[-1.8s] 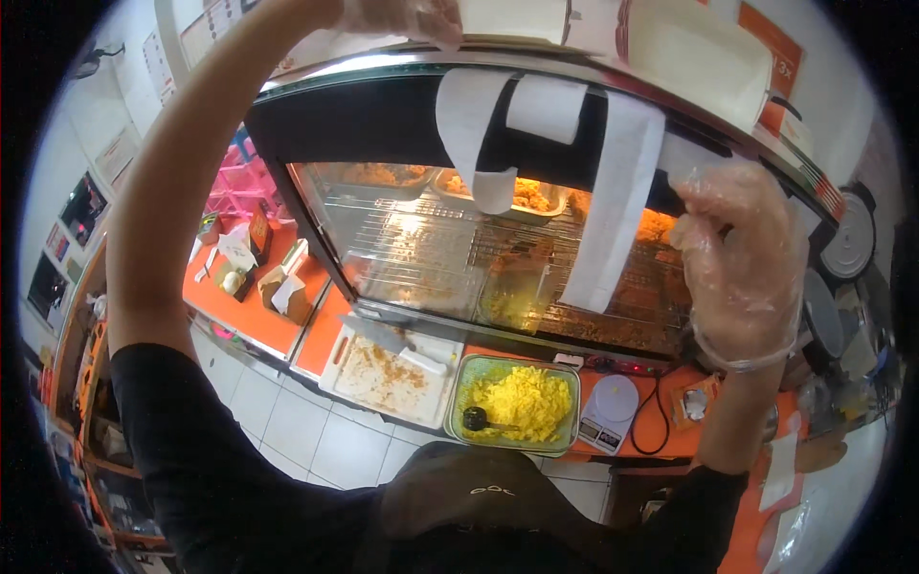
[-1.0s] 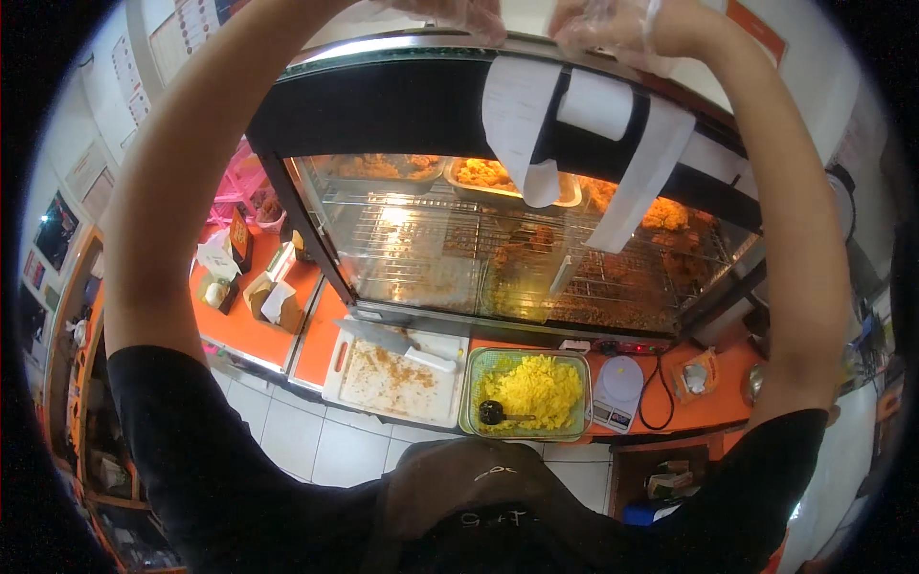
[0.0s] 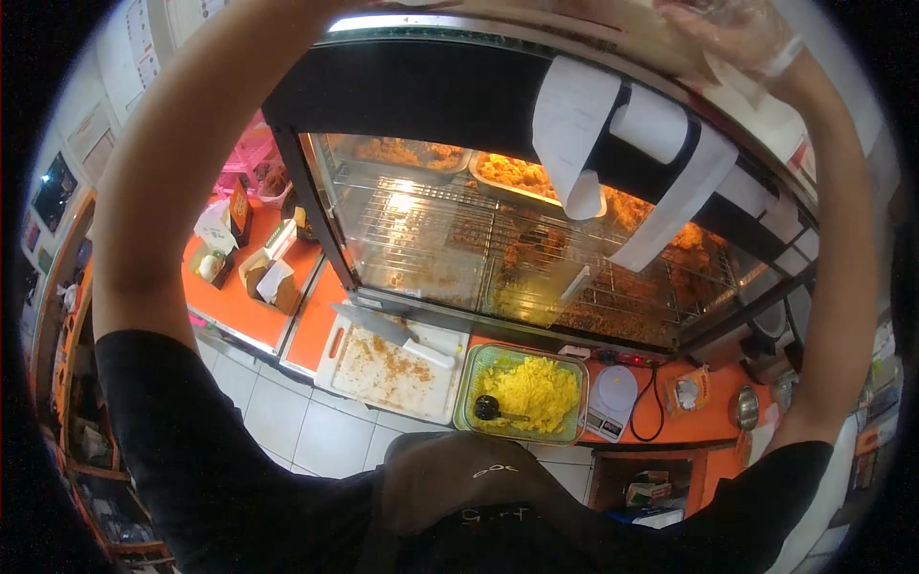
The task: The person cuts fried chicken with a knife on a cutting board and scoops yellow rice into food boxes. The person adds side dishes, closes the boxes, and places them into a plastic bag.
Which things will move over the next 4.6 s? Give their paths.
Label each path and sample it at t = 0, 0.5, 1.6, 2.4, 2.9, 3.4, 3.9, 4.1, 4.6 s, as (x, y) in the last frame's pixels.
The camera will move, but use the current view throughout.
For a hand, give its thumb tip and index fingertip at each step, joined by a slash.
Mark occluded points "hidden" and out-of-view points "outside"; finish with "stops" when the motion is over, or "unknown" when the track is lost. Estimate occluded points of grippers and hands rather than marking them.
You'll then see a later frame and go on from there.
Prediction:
red and white takeaway box: hidden hidden (720, 92) outside outside (604, 119) (568, 235) (369, 340) (307, 369)
assembled orange and blue box: (617, 22) (617, 22) (617, 22) (617, 22) (617, 22) (329, 8) (278, 280) (303, 266) (294, 268)
left hand: (563, 25)/(541, 6) (562, 26)/(540, 12) (596, 19)/(592, 13) (592, 39)/(596, 34) (540, 33)/(554, 27) (254, 41)/(246, 25) (276, 269)/(273, 273) (297, 236)/(296, 241) (294, 396)/(289, 386)
right hand: (665, 17)/(668, 22) (650, 48)/(655, 53) (708, 21)/(692, 30) (738, 65)/(721, 10) unknown

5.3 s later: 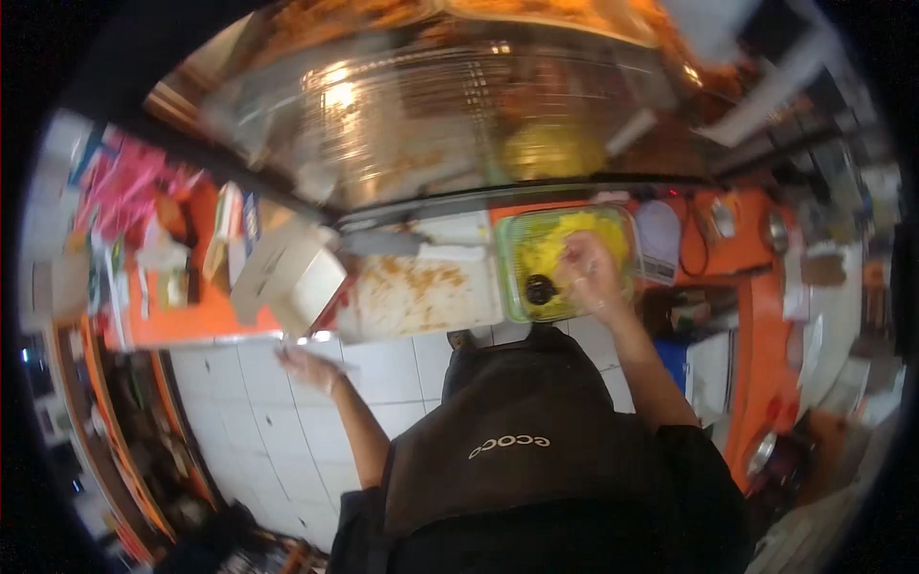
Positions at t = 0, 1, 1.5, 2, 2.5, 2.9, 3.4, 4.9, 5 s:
fried chicken piece: hidden hidden hidden (695, 121) (639, 239) (614, 255) (597, 276) (373, 299) (322, 315)
fried chicken piece: hidden hidden hidden hidden hidden hidden hidden (584, 242) (499, 267)
left hand: (289, 347)/(277, 345) (635, 290)/(639, 270) (638, 311)/(635, 298) (638, 293)/(638, 277) (631, 247)/(611, 227) (607, 262)/(589, 242) (590, 286)/(572, 265) (369, 315)/(354, 288) (321, 328)/(304, 307)
right hand: (564, 261)/(566, 238) (660, 95)/(662, 87) (633, 67)/(634, 49) (729, 117)/(692, 105) (652, 261)/(644, 216) (657, 180)/(655, 160) (613, 53)/(603, 37) (596, 257)/(581, 223) (511, 280)/(498, 247)

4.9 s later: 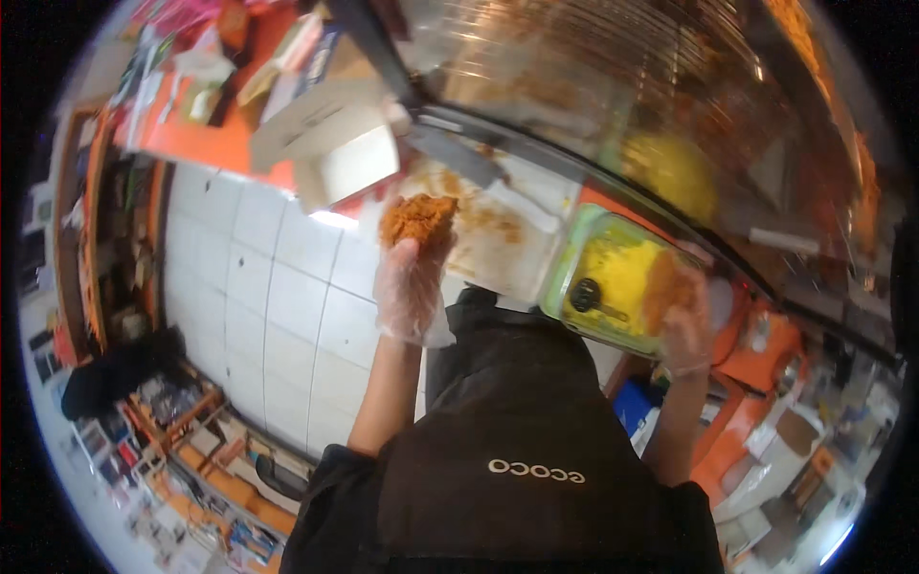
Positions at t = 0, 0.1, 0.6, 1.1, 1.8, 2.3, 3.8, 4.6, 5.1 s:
red and white takeaway box: (342, 148) (342, 148) (342, 148) (342, 148) (342, 148) (342, 148) (344, 157) (347, 151) (315, 145)
fried chicken piece: (418, 221) (344, 212) (313, 171) hidden hidden hidden (311, 182) stops
fried chicken piece: (666, 287) (574, 261) (372, 136) hidden hidden hidden (366, 141) stops
paper-wrapped rice ball: hidden hidden hidden hidden hidden hidden (352, 155) (359, 154) (334, 161)
left hand: (406, 241)/(401, 196) (341, 227)/(330, 192) (333, 181)/(321, 158) (340, 190)/(306, 164) (727, 357)/(751, 355) (709, 387)/(726, 381) (323, 186)/(323, 173) (328, 186)/(329, 171) (415, 160)/(397, 132)
right hand: (668, 310)/(672, 265) (578, 282)/(582, 238) (384, 158)/(376, 134) (657, 300)/(669, 283) (870, 308)/(876, 297) (845, 273)/(854, 261) (349, 172)/(360, 123) (379, 149)/(381, 141) (549, 248)/(546, 229)

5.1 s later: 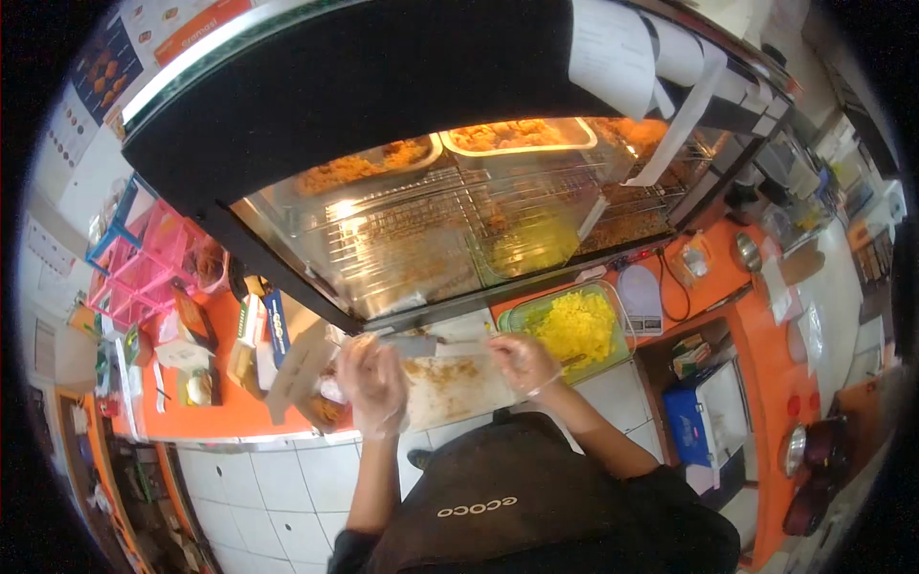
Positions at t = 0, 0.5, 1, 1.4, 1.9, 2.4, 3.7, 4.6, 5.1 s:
red and white takeaway box: (313, 385) (313, 385) (313, 385) (313, 385) (313, 385) (313, 385) (313, 385) (279, 391) (259, 384)
assembled orange and blue box: (284, 324) (284, 324) (284, 324) (284, 324) (284, 324) (284, 324) (284, 324) (299, 323) (262, 284)
curled white order receipt: (613, 55) (613, 55) (643, 89) (500, 183) (308, 364) (229, 372) stops
left hand: (390, 350)/(373, 339) (560, 209)/(539, 161) (595, 60)/(588, 66) (452, 238)/(444, 233) (286, 373)/(284, 372) (220, 271)/(217, 277) (298, 431)/(300, 427) (298, 308)/(276, 279) (259, 300)/(234, 294)
right hand: (497, 354)/(488, 345) (564, 341)/(556, 334) (561, 350)/(553, 344) (533, 352)/(528, 347) (407, 375)/(403, 373) (418, 387)/(420, 383) (395, 368)/(396, 362) (331, 408)/(339, 401) (327, 404)/(330, 395)

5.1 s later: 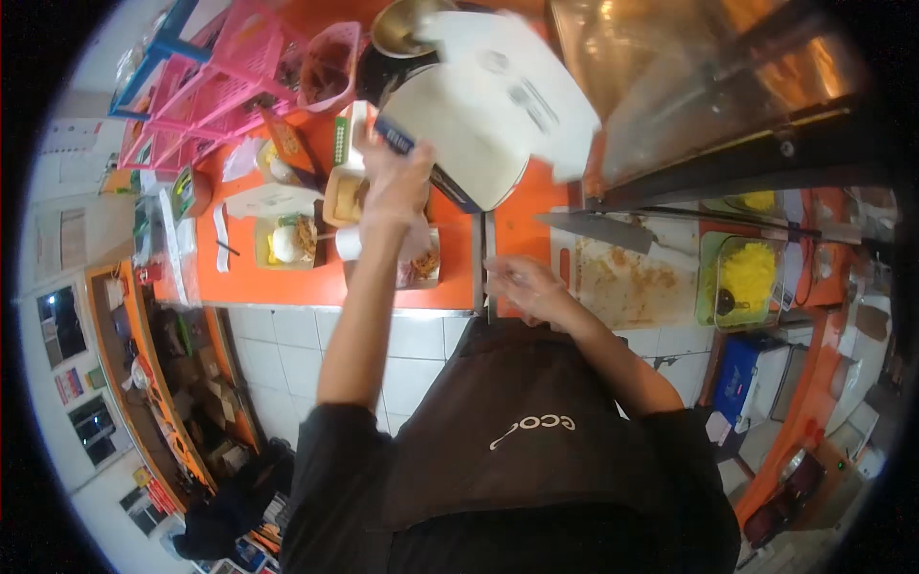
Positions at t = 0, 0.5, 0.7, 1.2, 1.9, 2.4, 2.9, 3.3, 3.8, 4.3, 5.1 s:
assembled orange and blue box: (477, 118) (533, 182) stops
left hand: (430, 136)/(368, 120) (470, 187)/(474, 186) (490, 207)/(489, 197) unknown
right hand: (493, 285)/(491, 270) (615, 292)/(610, 274) (710, 294)/(709, 273) (793, 309)/(799, 292) (798, 312)/(799, 303) (780, 332)/(782, 318) (652, 384)/(648, 390) (620, 317)/(628, 312) (660, 285)/(658, 279) (653, 291)/(652, 289) (635, 299)/(637, 293)

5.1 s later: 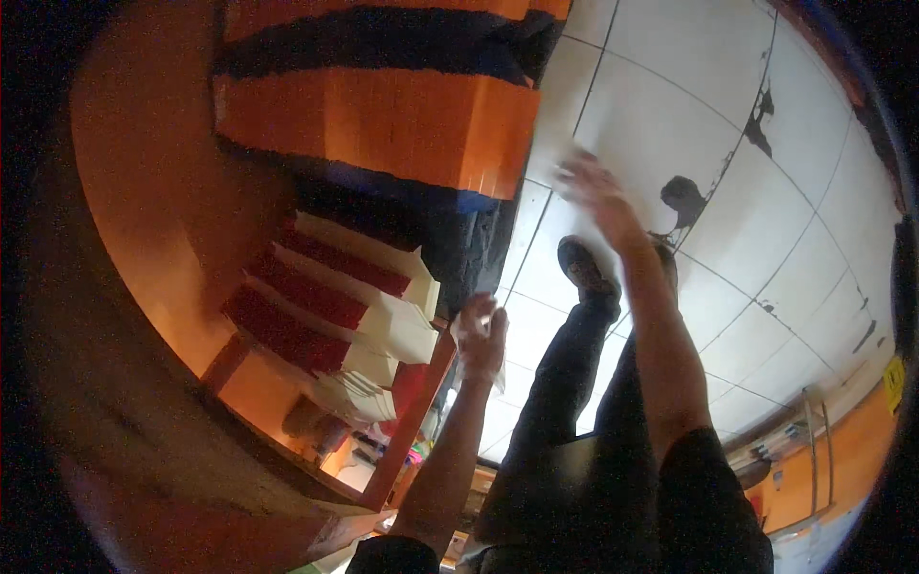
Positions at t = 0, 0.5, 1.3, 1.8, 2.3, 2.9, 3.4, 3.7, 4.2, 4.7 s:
stack of flat orange and blue boxes: hidden (390, 155) (612, 472) hidden hidden hidden hidden hidden hidden hidden
flat orange and blue box: hidden hidden hidden hidden hidden hidden hidden hidden outside (288, 534)
left hand: (502, 312)/(488, 297) (444, 175)/(438, 152) (646, 558)/(637, 570) unknown
right hand: (565, 189)/(561, 168) (468, 155)/(466, 153) (670, 502)/(674, 443) unknown

